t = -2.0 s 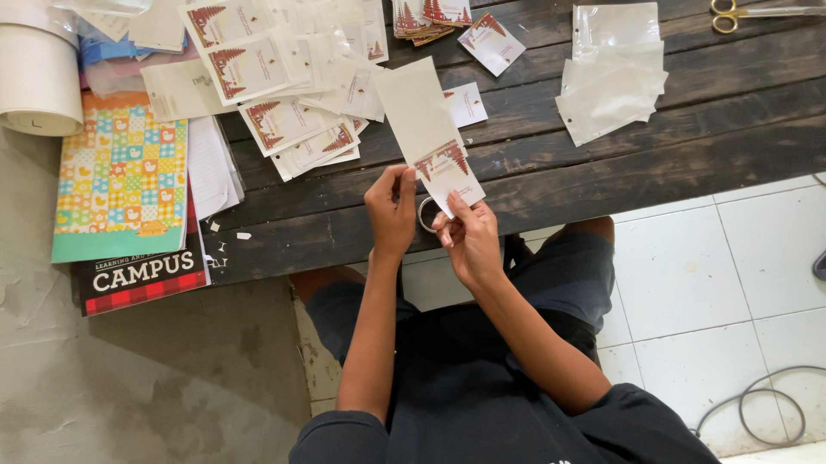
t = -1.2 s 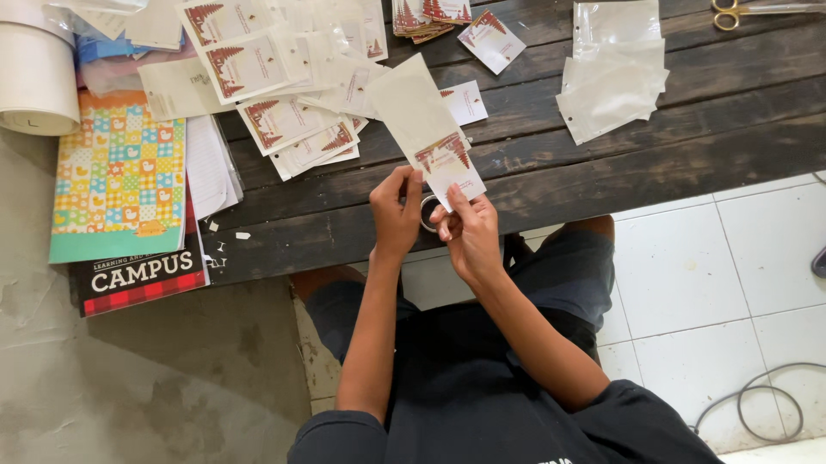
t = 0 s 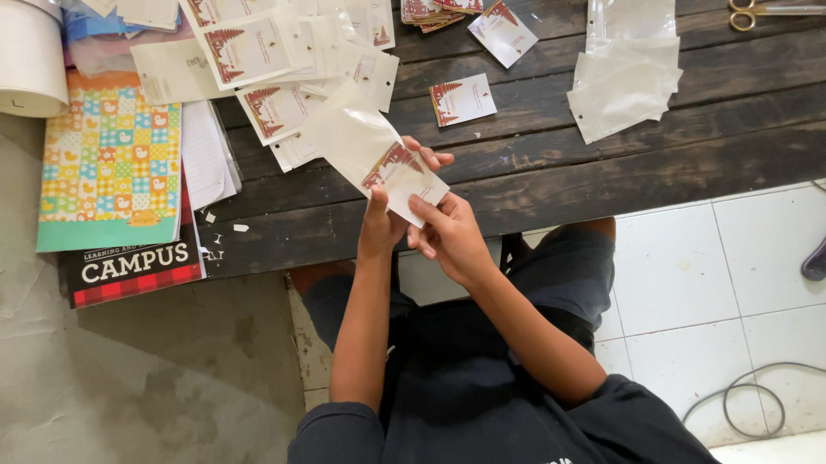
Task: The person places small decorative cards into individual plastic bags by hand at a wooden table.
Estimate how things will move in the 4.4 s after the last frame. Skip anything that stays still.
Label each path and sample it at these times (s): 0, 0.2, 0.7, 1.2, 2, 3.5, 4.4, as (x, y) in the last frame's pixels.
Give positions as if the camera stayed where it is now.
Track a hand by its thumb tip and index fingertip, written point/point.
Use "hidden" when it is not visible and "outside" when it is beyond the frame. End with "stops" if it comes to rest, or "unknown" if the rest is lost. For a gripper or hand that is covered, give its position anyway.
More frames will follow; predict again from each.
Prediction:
white card with red trees: (405, 184) (399, 183) (404, 184) (400, 191) (395, 168) (392, 151) (344, 134)
small clear plastic bag: (357, 138) (351, 141) (366, 154) (372, 158) (385, 156) (389, 151) (352, 141)
left hand: (369, 195)/(415, 145) (332, 204)/(407, 122) (386, 173)/(405, 136) (342, 176)/(412, 145) (367, 162)/(427, 144) (387, 169)/(420, 154) (374, 157)/(390, 134)
right hand: (409, 195)/(408, 205) (403, 193)/(402, 202) (409, 195)/(406, 205) (409, 231)/(437, 189) (416, 200)/(445, 150) (409, 185)/(414, 156) (453, 171)/(459, 149)

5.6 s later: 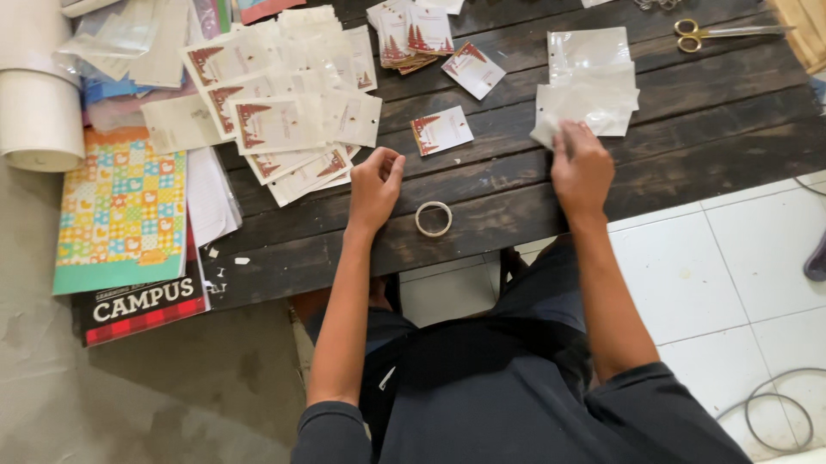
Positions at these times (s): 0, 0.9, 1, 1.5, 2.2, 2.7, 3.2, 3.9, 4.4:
small clear plastic bag: (577, 121) (391, 151) (392, 152) (384, 147) (411, 140) (396, 139) (375, 125) (377, 159) (379, 149)
left hand: (400, 158)/(402, 161) (396, 161)/(397, 177) (398, 163)/(397, 180) (403, 163)/(401, 188) (400, 170)/(397, 144) (386, 167)/(379, 159) (392, 167)/(390, 157) (380, 161)/(387, 140) (387, 174)/(381, 140)
right hand: (555, 138)/(560, 124) (429, 142)/(427, 143) (410, 161)/(426, 135) (402, 173)/(398, 175) (405, 179)/(401, 178) (399, 173)/(400, 169) (406, 151)/(408, 148) (404, 166)/(416, 182) (401, 169)/(417, 184)

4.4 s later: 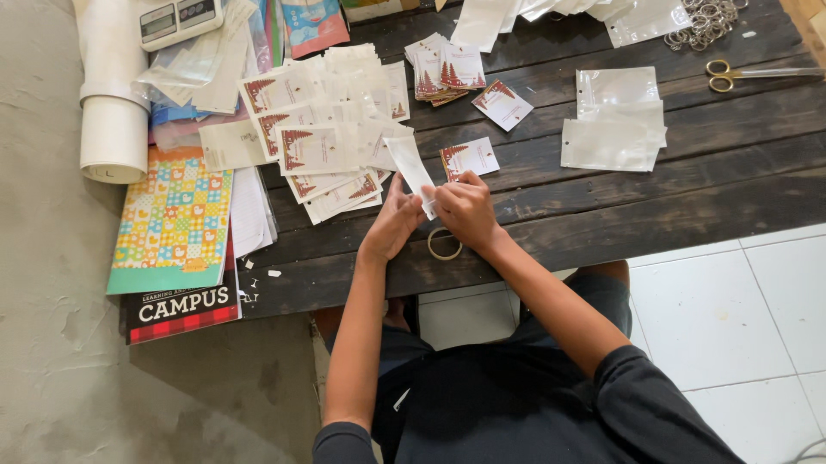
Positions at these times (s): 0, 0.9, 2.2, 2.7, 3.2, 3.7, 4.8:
white card with red trees: (470, 160) (463, 162) (441, 198) stops
small clear plastic bag: (412, 174) (350, 164) (364, 176) (368, 179) stops
left hand: (416, 197)/(412, 164) (359, 185)/(364, 155) (397, 208)/(372, 147) (404, 213)/(371, 147) (406, 213)/(373, 146) (400, 211)/(374, 147) (407, 211)/(379, 149)
right hand: (431, 193)/(444, 207) (461, 176)/(480, 138) (455, 185)/(461, 185) (460, 183)/(467, 183) (462, 181)/(469, 183) stops

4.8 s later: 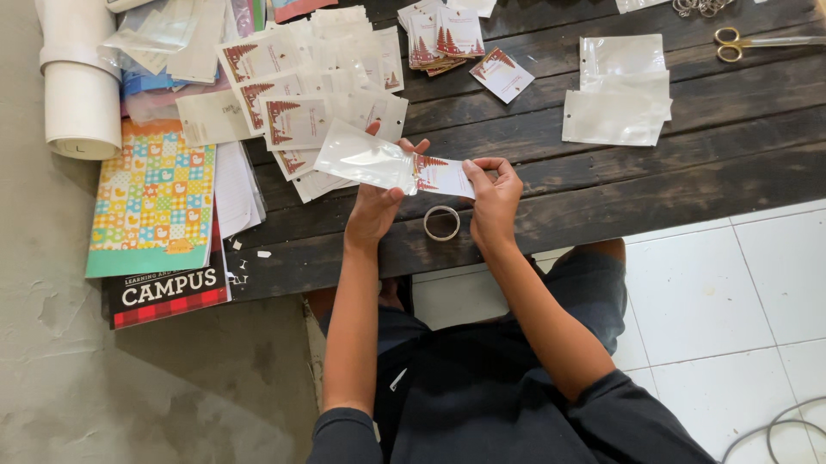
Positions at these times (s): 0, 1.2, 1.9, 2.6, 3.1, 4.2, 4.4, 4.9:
white card with red trees: (443, 175) (435, 191) (436, 190) (415, 194) (404, 180) (406, 176) (407, 158) (426, 179)
small clear plastic bag: (365, 157) (364, 160) (377, 164) (376, 164) (388, 165) (401, 167) (409, 166) (430, 184)
left hand: (404, 192)/(373, 125) (406, 207)/(390, 129) (422, 219)/(401, 134) (397, 223)/(407, 136) (404, 228)/(424, 152) (375, 173)/(431, 160) (396, 176)/(438, 179) (411, 164)/(417, 164)
right hand: (468, 159)/(474, 163) (465, 184)/(470, 187) (447, 184)/(447, 192) (431, 233)/(442, 178) (413, 215)/(447, 196) (414, 205)/(417, 183) (417, 187)/(417, 170) (446, 204)/(454, 158)

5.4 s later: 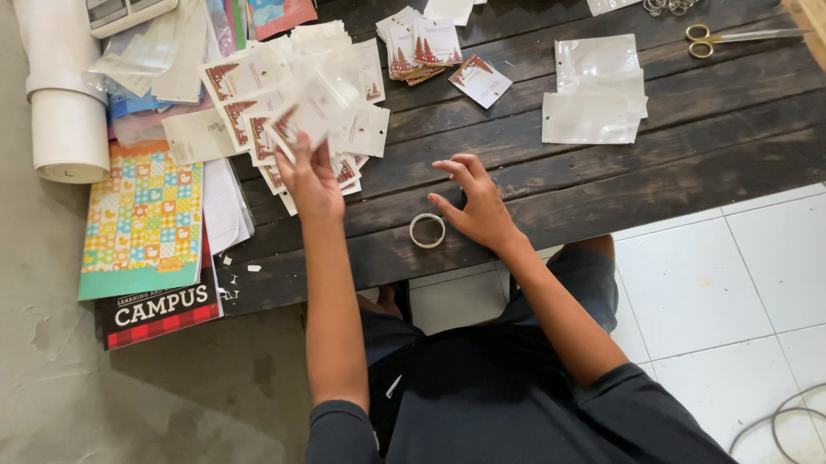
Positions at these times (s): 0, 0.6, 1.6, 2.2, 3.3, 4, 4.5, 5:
small clear plastic bag: (591, 119) (591, 119) (590, 114) (590, 113) (368, 157) (364, 164) (359, 165) (380, 171)
left hand: (299, 138)/(287, 134) (375, 161)/(376, 160) (386, 166)/(389, 166) (387, 169)/(391, 168) (379, 181)/(381, 147) (360, 182)/(354, 137) (360, 193)/(372, 140) (410, 226)/(397, 166)
right hand: (432, 195)/(435, 164) (513, 148)/(523, 120) (525, 138)/(539, 118) (544, 133)/(541, 123) (412, 188)/(406, 188) (432, 171)/(426, 166) (426, 176)/(418, 181) (427, 179)/(426, 185)

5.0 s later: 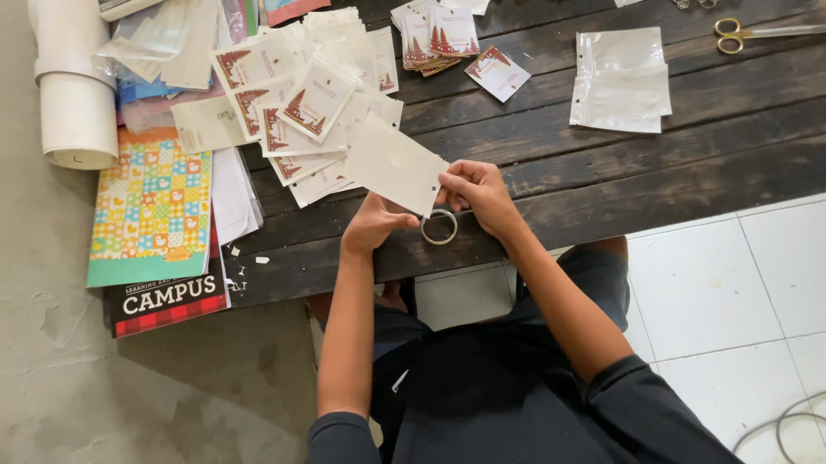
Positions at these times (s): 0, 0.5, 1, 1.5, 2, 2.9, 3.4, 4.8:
small clear plastic bag: (394, 165) (389, 177) (388, 176) (380, 169) (368, 159) (366, 157) (358, 157) (339, 168)
left hand: (422, 222)/(411, 159) (429, 231)/(424, 148) (418, 222)/(422, 150) (404, 216)/(419, 152) (366, 190)/(405, 147) (381, 184)/(407, 147) (360, 184)/(398, 138) (320, 167)/(358, 143)
right hand: (442, 174)/(440, 181) (439, 178)/(438, 184) (437, 180)/(436, 185) (443, 172)/(432, 185) (435, 184)/(424, 175) (419, 197)/(413, 171) (408, 186)/(398, 190) (448, 148)/(437, 131)

